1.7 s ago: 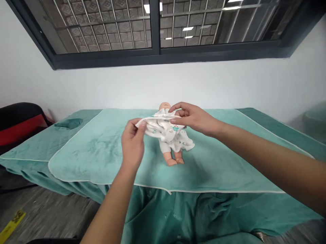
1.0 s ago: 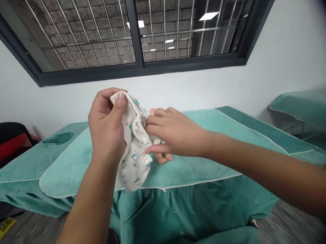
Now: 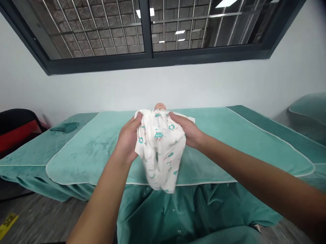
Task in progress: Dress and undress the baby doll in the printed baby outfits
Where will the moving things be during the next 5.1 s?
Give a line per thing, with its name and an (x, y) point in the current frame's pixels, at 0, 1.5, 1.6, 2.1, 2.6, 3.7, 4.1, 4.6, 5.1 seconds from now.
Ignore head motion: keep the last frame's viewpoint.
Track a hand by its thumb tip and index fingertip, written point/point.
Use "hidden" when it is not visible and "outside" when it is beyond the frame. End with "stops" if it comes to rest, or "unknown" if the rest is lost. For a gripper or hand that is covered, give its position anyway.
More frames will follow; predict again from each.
white printed baby pants: (160, 148) (167, 172) (168, 171) (169, 176) (172, 179) (171, 150) (168, 146) (167, 147) (170, 149)
left hand: (146, 111)/(152, 116) (169, 160)/(170, 154) (167, 159)/(168, 151) (166, 167)/(171, 162) (172, 164)/(172, 161) (173, 138)/(174, 135) (167, 134)/(168, 132) (165, 136)/(162, 138) (170, 137)/(169, 138)
right hand: (171, 111)/(163, 119) (169, 137)/(162, 144) (169, 141)/(162, 147) (176, 151)/(167, 153) (176, 174)/(171, 172) (182, 136)/(177, 136) (180, 133)/(178, 135) (181, 137)/(177, 131) (172, 131)/(174, 131)

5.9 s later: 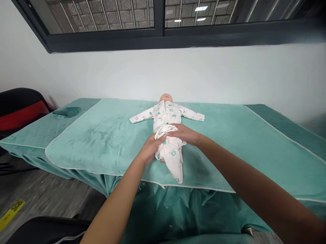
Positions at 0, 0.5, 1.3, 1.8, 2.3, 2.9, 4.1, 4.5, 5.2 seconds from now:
white printed baby pants: (170, 149) (174, 149) (171, 150) (167, 161) (167, 159) (165, 151) (167, 146) (167, 146) (167, 150)
left hand: (169, 137)/(169, 134) (172, 142)/(171, 138) (168, 142)/(167, 139) (158, 162)/(156, 160) (159, 163)/(158, 160) (152, 143)/(152, 142) (164, 126)/(162, 121) (140, 128)/(139, 127) (154, 138)/(152, 139)
right hand: (167, 136)/(162, 132) (167, 136)/(162, 131) (164, 140)/(164, 137) (163, 150)/(168, 150) (161, 148)/(165, 149) (164, 147)/(161, 143) (168, 123)/(170, 124) (195, 128)/(198, 128) (181, 142)/(182, 142)

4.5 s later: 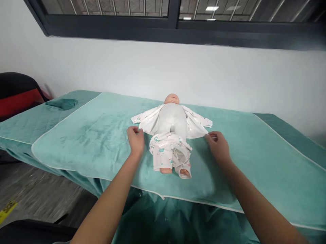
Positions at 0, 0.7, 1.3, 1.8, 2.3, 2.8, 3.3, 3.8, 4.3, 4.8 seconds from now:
white printed baby pants: (171, 152) (171, 158) (172, 157) (175, 143) (175, 147) (174, 145) (174, 145) (173, 143) (172, 144) (171, 148)
left hand: (142, 130)/(141, 129) (158, 145)/(156, 146) (160, 142)/(157, 143) (159, 115)/(157, 117) (162, 116)/(159, 120) (161, 112)/(159, 116) unknown
right hand: (204, 136)/(207, 136) (189, 151)/(190, 152) (189, 146)/(190, 148) (186, 116)/(187, 119) (185, 114)/(185, 118) (180, 109)/(183, 113) (185, 118)/(185, 119) (184, 117)/(183, 115) (184, 121)/(184, 118) (184, 125)/(185, 129)

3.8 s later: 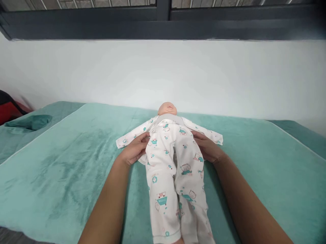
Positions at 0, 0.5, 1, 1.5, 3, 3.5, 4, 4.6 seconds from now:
white printed baby pants: (175, 176) (174, 179) (173, 184) (172, 184) (169, 174) (167, 172) (174, 172) (175, 171)
baby doll: (172, 148) (172, 148) (172, 148) (172, 148) (168, 144) (166, 141) (170, 141) (171, 141)
left hand: (156, 145)/(157, 139) (153, 149)/(157, 142) (154, 152)/(157, 142) (155, 150)/(157, 145) (155, 137)/(152, 136) unknown
right hand: (190, 140)/(187, 136) (190, 147)/(189, 142) (190, 152)/(191, 156) (191, 164)/(188, 164) (181, 153)/(177, 150) (177, 161)/(172, 151) (184, 149)/(180, 146) (188, 135)/(188, 135)

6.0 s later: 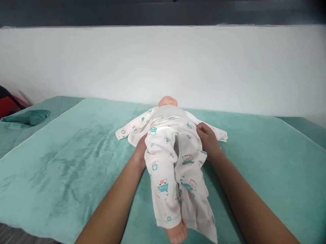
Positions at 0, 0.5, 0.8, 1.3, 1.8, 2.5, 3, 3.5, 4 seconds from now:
white printed baby pants: (176, 173) (173, 174) (175, 173) (174, 173) (173, 169) (172, 165) (175, 165) (178, 164) (184, 169)
left hand: (161, 134)/(160, 135) (157, 135)/(153, 132) (155, 131)/(156, 125) (154, 125)/(156, 126) (158, 120)/(159, 122) (151, 123)/(154, 119) (155, 138)/(158, 134) (160, 135)/(159, 132) (162, 135)/(162, 132)
right hand: (192, 129)/(199, 134) (189, 129)/(190, 130) (191, 128)/(187, 123) (186, 121)/(186, 125) (174, 119)/(180, 121) (182, 117)/(183, 114) (188, 131)/(184, 132) (186, 133)/(182, 128) (186, 134)/(181, 130)

